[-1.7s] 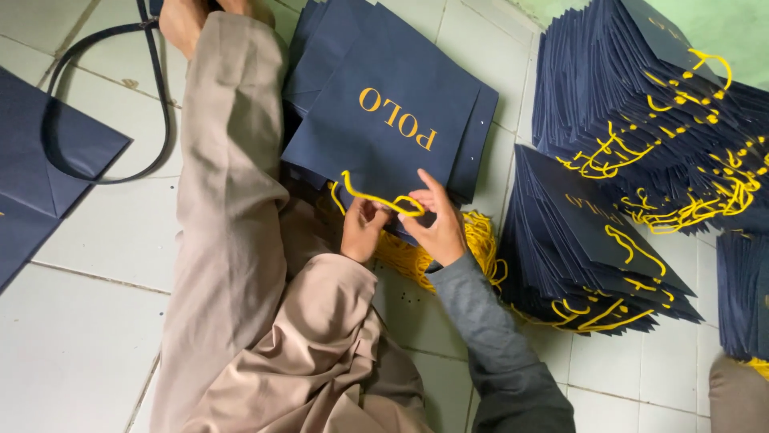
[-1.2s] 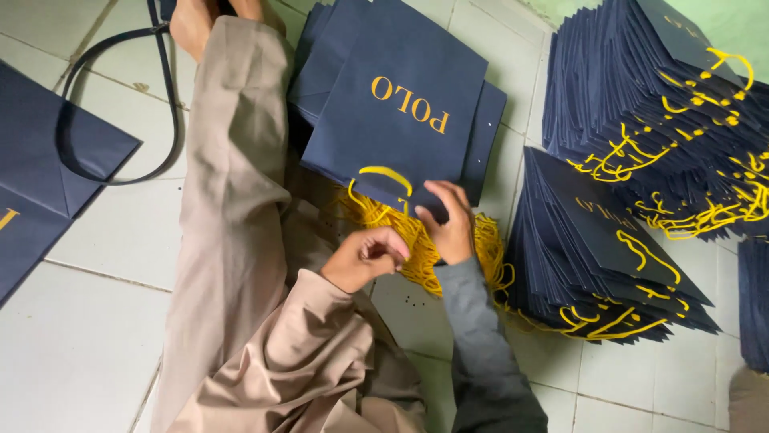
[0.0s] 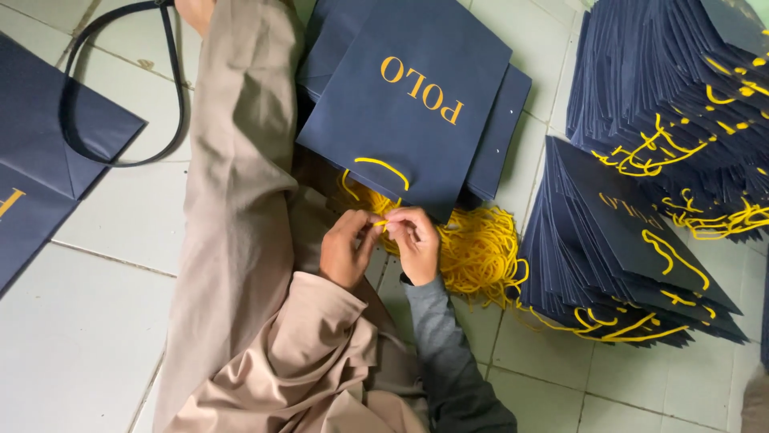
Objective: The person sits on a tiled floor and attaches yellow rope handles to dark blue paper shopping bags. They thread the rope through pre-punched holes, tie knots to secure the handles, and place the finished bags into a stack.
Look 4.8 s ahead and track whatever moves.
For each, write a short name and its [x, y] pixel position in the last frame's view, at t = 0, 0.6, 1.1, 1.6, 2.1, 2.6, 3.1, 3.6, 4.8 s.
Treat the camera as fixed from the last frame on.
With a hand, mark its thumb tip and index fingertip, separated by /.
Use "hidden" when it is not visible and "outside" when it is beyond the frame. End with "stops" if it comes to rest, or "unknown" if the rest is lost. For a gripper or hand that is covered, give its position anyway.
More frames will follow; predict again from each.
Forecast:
left hand: [382, 227]/[382, 226] [378, 228]/[379, 224] [385, 227]/[381, 223] [373, 220]/[374, 219] [373, 219]/[375, 219] [388, 230]/[386, 222] [388, 231]/[391, 222] [391, 236]/[394, 230] [360, 199]/[367, 197]
right hand: [389, 220]/[391, 219] [384, 221]/[386, 214] [391, 220]/[389, 217] [385, 227]/[387, 220] [394, 221]/[384, 218] [396, 219]/[395, 219] [396, 222]/[389, 217] [408, 218]/[394, 220] [381, 178]/[382, 176]

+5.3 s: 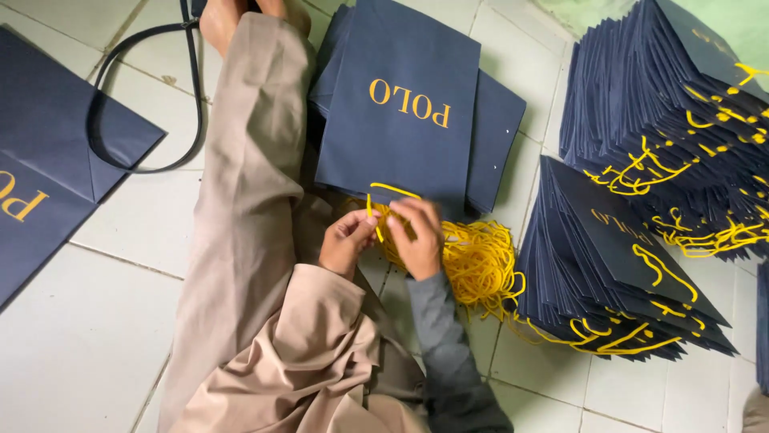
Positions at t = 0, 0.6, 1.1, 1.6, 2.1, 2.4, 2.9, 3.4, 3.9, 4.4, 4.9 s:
yellow rope handle: [394, 189] [395, 192] [396, 191] [374, 191] [366, 194] [363, 195] [372, 200] [372, 204] [381, 205] [397, 197] [396, 199]
left hand: [376, 220]/[378, 216] [369, 217]/[368, 212] [359, 208]/[361, 211] [354, 207]/[357, 206] [347, 206]/[343, 204] [352, 208]/[353, 204] [351, 205]/[350, 204] [340, 202]/[344, 204] [366, 215]/[358, 202] [361, 215]/[355, 215] [366, 220]/[364, 217]
right hand: [391, 216]/[390, 207] [371, 232]/[373, 225] [372, 207]/[366, 205] [365, 202]/[364, 194] [357, 206]/[357, 203] [361, 204]/[360, 202] [360, 210]/[357, 190] [363, 207]/[354, 205] [366, 210]/[359, 202] [374, 204]/[370, 203] [371, 210]/[365, 213]

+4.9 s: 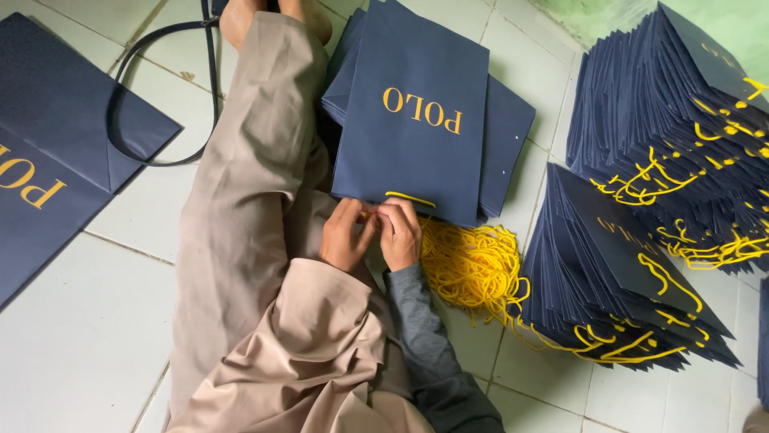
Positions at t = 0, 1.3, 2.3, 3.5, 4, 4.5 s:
dark blue POLO paper bag: [413, 114] [415, 123] [416, 132] [455, 207] [613, 254] [686, 289]
yellow rope handle: [406, 197] [391, 229] [436, 172] [477, 232] [675, 260] [726, 315]
left hand: [376, 216]/[374, 213] [373, 221]/[373, 194] [389, 218]/[359, 169] [377, 231]/[373, 237] [559, 266]/[557, 219] [638, 326]/[626, 286]
right hand: [382, 207]/[376, 210] [405, 227]/[411, 202] [448, 187]/[438, 175] [518, 311]/[529, 281] [691, 370]/[722, 340] outside/[766, 386]

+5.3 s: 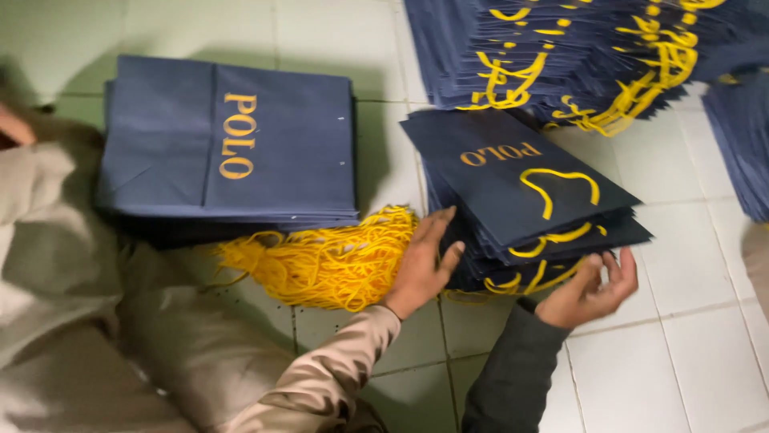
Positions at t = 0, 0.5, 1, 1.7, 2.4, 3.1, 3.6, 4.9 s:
dark blue POLO paper bag: [231, 138] [231, 138] [265, 147] [269, 189] [250, 170] [250, 170] [250, 170] [259, 186]
yellow rope handle: hidden hidden hidden hidden hidden [296, 318] [213, 311] hidden
left hand: [460, 248]/[456, 208] [273, 215]/[252, 188] [274, 231]/[247, 205] [176, 269]/[178, 262] [255, 269]/[256, 260] [290, 311]/[292, 308] [218, 310]/[201, 304] [253, 279]/[250, 266]
right hand: [595, 252]/[628, 249] [324, 209]/[321, 179] [312, 218]/[313, 189] [325, 278]/[324, 247] [366, 244]/[366, 237] [299, 324]/[298, 312] [320, 320]/[317, 303] [264, 295]/[250, 288]

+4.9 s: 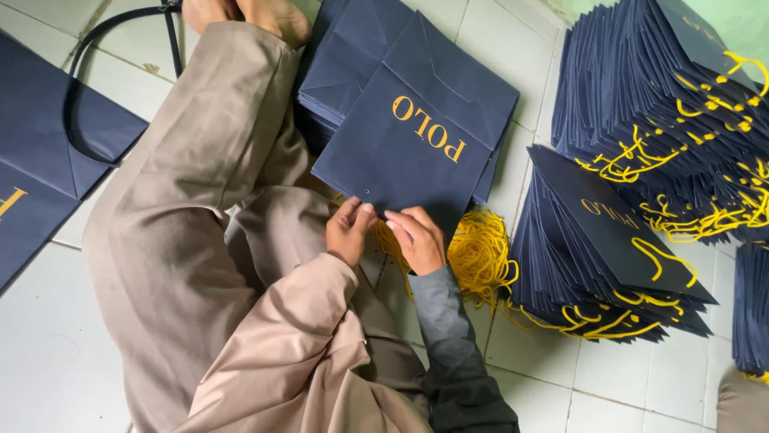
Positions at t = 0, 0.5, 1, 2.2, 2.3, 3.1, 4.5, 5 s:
yellow rope handle: hidden [373, 191] [386, 196] [384, 230] [383, 229] [378, 191] [401, 167] [387, 189]
left hand: [366, 208]/[362, 196] [368, 205]/[365, 192] [370, 206]/[366, 191] [367, 202]/[369, 203] [367, 202]/[368, 201] [363, 203]/[365, 202] [395, 214]/[396, 210] [394, 211]/[397, 220]
right hand: [390, 224]/[384, 212] [377, 191]/[371, 185] [374, 190]/[369, 186] [367, 189]/[367, 195] [368, 187]/[367, 192] [379, 208]/[385, 199] [426, 212]/[430, 205] [414, 212]/[407, 205]

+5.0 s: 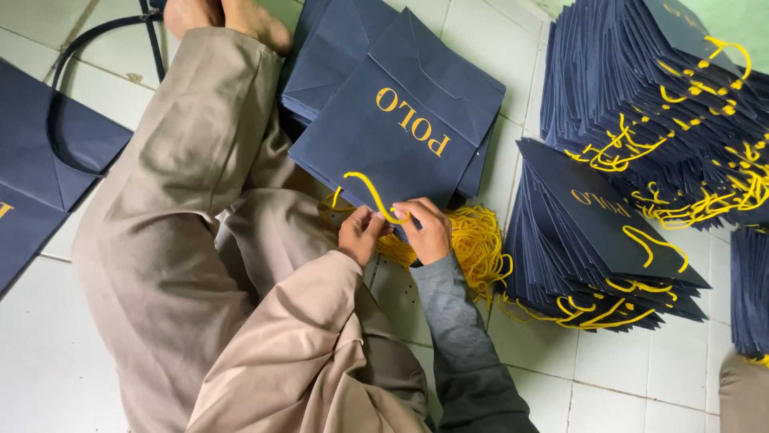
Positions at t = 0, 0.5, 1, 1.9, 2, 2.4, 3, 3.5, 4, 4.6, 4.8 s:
dark blue POLO paper bag: [399, 129] [398, 128] [396, 130] [409, 99] [405, 101] [399, 108] [397, 112] stops
yellow rope handle: [371, 190] [371, 192] [367, 193] [381, 157] [373, 162] [364, 160] [362, 167] [357, 175] [357, 174] [368, 175] [367, 176]
left hand: [380, 212]/[384, 221] [379, 213]/[387, 219] [383, 214]/[382, 218] [370, 223]/[379, 229] [373, 222]/[380, 225] [369, 219]/[367, 217] [362, 216]/[365, 214] [366, 217]/[364, 215] [357, 214]/[356, 213] [357, 214]/[358, 213] [370, 220]/[357, 206]
right hand: [399, 212]/[392, 206] [394, 206]/[392, 209] [394, 234]/[419, 196] [384, 237]/[381, 230] [377, 243]/[374, 237] [377, 215]/[372, 208] [369, 211]/[371, 207] [374, 213]/[373, 210] [370, 220]/[372, 213] [382, 214]/[372, 203] [380, 215]/[373, 213]

